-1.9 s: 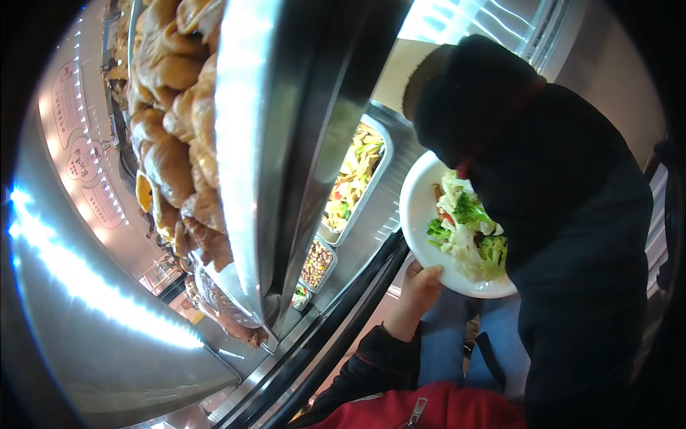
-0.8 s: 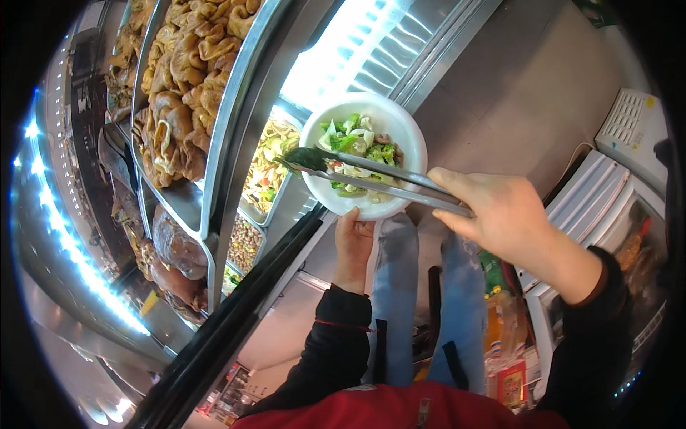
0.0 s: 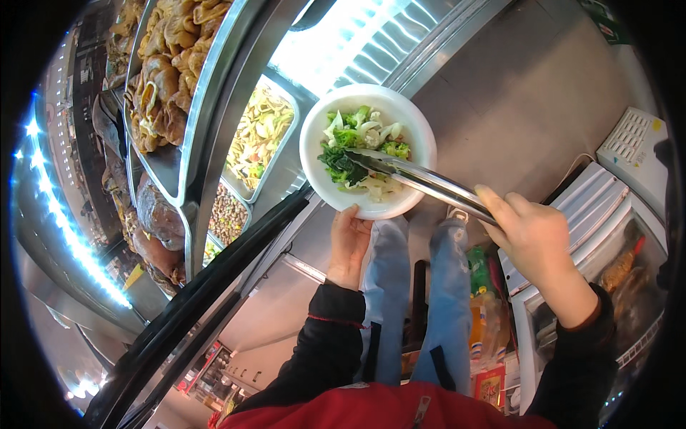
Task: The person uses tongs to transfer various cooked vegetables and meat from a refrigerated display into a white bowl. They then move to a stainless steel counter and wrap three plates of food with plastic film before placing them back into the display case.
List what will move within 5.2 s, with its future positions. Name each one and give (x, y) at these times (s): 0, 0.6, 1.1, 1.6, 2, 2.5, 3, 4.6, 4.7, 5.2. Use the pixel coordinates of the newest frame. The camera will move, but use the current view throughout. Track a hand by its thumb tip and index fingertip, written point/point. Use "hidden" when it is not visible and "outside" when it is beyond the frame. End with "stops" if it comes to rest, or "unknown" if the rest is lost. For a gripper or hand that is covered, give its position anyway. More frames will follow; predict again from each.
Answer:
white bowl: (368, 151) (374, 179) (367, 169) (357, 152) (369, 152) (381, 180) (345, 300) (282, 345) (283, 343) (304, 311)
metal tongs: (423, 182) (297, 135) (285, 125) (315, 157) (420, 195) (466, 262) (240, 389) (191, 320) (193, 320) (264, 297)
black-framed sliding glass door: hidden hidden hidden hidden hidden (149, 342) (149, 342) (155, 375) (157, 380) outside
left hand: (353, 205)/(356, 189) (357, 217)/(360, 202) (351, 212)/(355, 194) (344, 205)/(346, 186) (351, 207)/(352, 188) (354, 242)/(358, 218) (323, 327)/(329, 312) (303, 369)/(302, 360) (305, 366)/(303, 357) (327, 331)/(325, 323)
right hand: (496, 223)/(488, 189) (339, 150)/(333, 123) (320, 134)/(315, 126) (369, 179)/(365, 152) (469, 248)/(480, 204) (521, 320)/(543, 288) (299, 424)/(266, 419) (165, 335)/(158, 340) (168, 341)/(159, 346) (286, 335)/(273, 336)

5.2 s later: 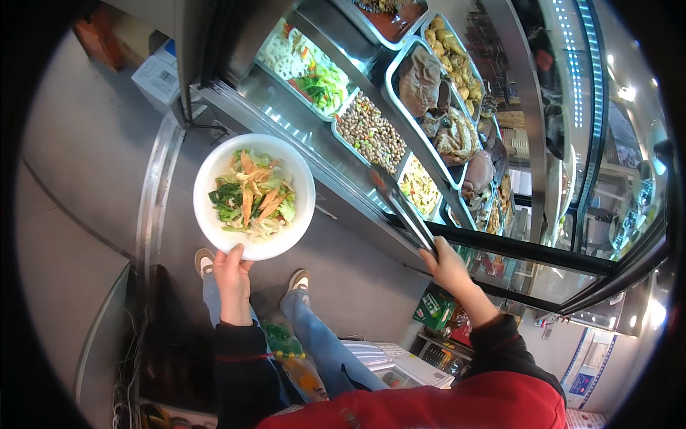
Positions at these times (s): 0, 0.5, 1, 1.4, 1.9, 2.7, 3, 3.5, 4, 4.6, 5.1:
white bowl: (254, 196) (259, 190) (261, 187) (265, 185) (267, 185) (262, 181) (261, 180) (262, 180) (249, 183) (240, 185) (240, 189)
metal tongs: (405, 211) (370, 166) (367, 171) (368, 175) (313, 208) (351, 167) (359, 165) (326, 208) (290, 109) (290, 103) (314, 117)
left hand: (236, 245)/(236, 233) (245, 236)/(244, 226) (249, 232)/(249, 223) (258, 230)/(257, 222) (258, 230)/(258, 221) (253, 229)/(252, 220) (254, 228)/(253, 219) (254, 228)/(253, 218) (245, 231)/(244, 221) (238, 233)/(238, 223) (239, 235)/(240, 225)
right hand: (421, 252)/(436, 250) (363, 196)/(375, 207) (364, 200)/(369, 212) (367, 216)/(372, 226) (323, 259)/(338, 252) (356, 206)/(368, 216) (365, 207)/(372, 219) (343, 256)/(355, 255) (304, 154)/(329, 157) (312, 144)/(325, 150) (329, 155)/(336, 160)

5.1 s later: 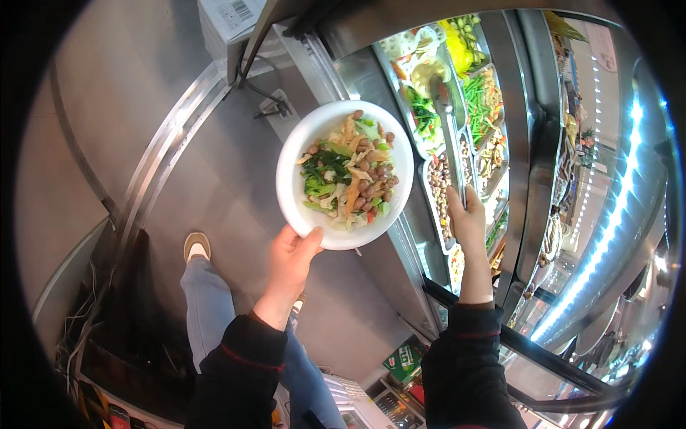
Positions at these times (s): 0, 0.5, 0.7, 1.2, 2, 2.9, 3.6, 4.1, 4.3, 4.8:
white bowl: (344, 175) (337, 180) (336, 181) (332, 192) (352, 202) (377, 338) outside outside outside outside
metal tongs: (450, 145) (468, 175) (428, 239) (377, 264) (380, 282) (431, 174) hidden hidden hidden hidden
black-framed sliding glass door: (541, 375) (541, 375) (541, 375) (541, 375) (541, 375) (541, 375) (541, 375) (496, 350) (486, 316) (412, 225)
left hand: (317, 229)/(318, 218) (314, 232)/(314, 221) (314, 233)/(313, 222) (310, 239)/(311, 227) (280, 239)/(282, 222) (266, 312)/(267, 294) outside (546, 372)/(553, 356) (547, 362)/(552, 351) (591, 355)/(597, 346)
right hand: (448, 189)/(448, 197) (456, 244)/(454, 249) (428, 307)/(437, 308) (394, 325)/(411, 321) (378, 340)/(390, 334) (419, 224)/(431, 219) outside outside outside outside

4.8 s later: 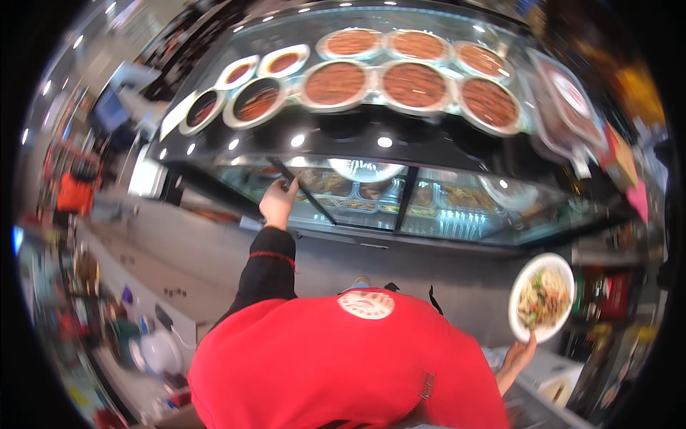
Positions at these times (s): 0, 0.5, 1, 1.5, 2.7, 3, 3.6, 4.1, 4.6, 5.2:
white bowl: (541, 298) (551, 300) (541, 306) (582, 331) (609, 361) (609, 379) (622, 385) stops
black-framed sliding glass door: (354, 198) (329, 208) (326, 207) (326, 207) hidden hidden hidden hidden hidden hidden
left hand: (294, 181)/(284, 184) (217, 179)/(220, 184) (280, 156)/(278, 151) (462, 258)/(458, 257) (607, 292)/(615, 283) (608, 292)/(611, 284) (652, 272)/(650, 277) (611, 293)/(612, 297) (611, 327)/(613, 334) (621, 297)/(618, 303)
right hand: (533, 333)/(532, 324) (535, 335)/(534, 326) (534, 338)/(533, 333) (580, 353)/(578, 350) (609, 364)/(607, 363) (612, 377)/(610, 376) (630, 277)/(629, 274) (622, 265)/(619, 262) (613, 327)/(614, 313) (629, 295)/(628, 295)

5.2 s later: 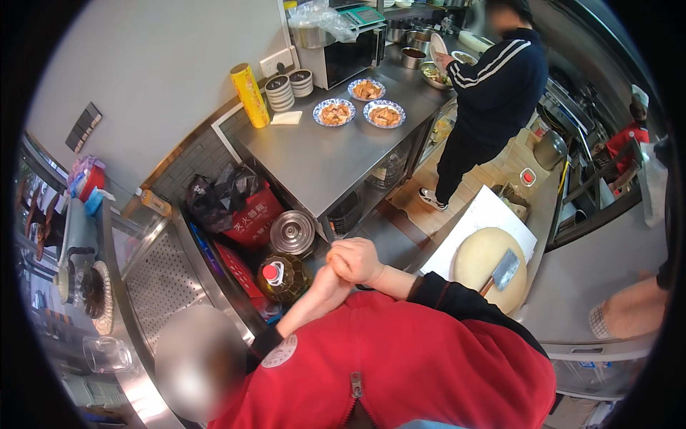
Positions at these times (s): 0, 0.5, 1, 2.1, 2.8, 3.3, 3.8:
yellow roll of plastic film: (250, 97) (250, 97) (250, 97) (261, 175) (334, 177) (339, 170) (348, 136)
blue-patterned plate of meat: (334, 113) (334, 113) (334, 113) (331, 138) (321, 133) stops
left hand: (341, 257)/(353, 255) (319, 226)/(323, 224) (264, 125)/(265, 109) (233, 167)/(230, 168) (300, 190)/(304, 191) (312, 185)/(311, 181) (287, 135)/(271, 120)
right hand: (332, 258)/(334, 258) (308, 204)/(307, 221) (340, 95)/(347, 100) (341, 119)/(346, 127) (312, 183)/(305, 175) (351, 179)/(362, 190) (350, 112)/(337, 131)

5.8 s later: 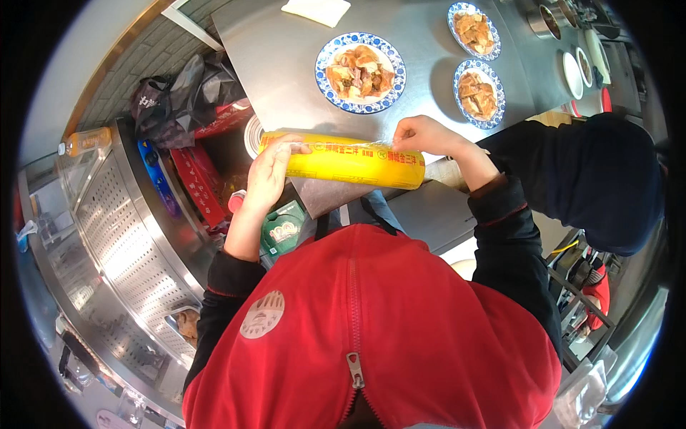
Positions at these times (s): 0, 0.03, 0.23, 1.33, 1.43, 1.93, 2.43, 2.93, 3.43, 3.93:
yellow roll of plastic film: (343, 160) (343, 160) (342, 152) (360, 134) (360, 134) (360, 134) (360, 134) (360, 134) (358, 129) (341, 164)
left hand: (286, 144)/(301, 145) (285, 145)/(300, 146) (281, 145)/(298, 146) (290, 40)/(302, 34) (290, 34)/(300, 28) (292, 40)/(296, 34) (307, 43)/(304, 36) (313, 55)/(315, 77) (301, 135)/(272, 117) (289, 128)/(287, 134)
right hand: (397, 151)/(401, 144) (400, 148)/(406, 143) (424, 141)/(431, 146) (471, 56)/(468, 57) (458, 43)/(455, 45) (404, 33)/(406, 34) (387, 37)/(395, 30) (389, 40)/(395, 63) (352, 30)/(353, 28) (371, 35)/(372, 34)

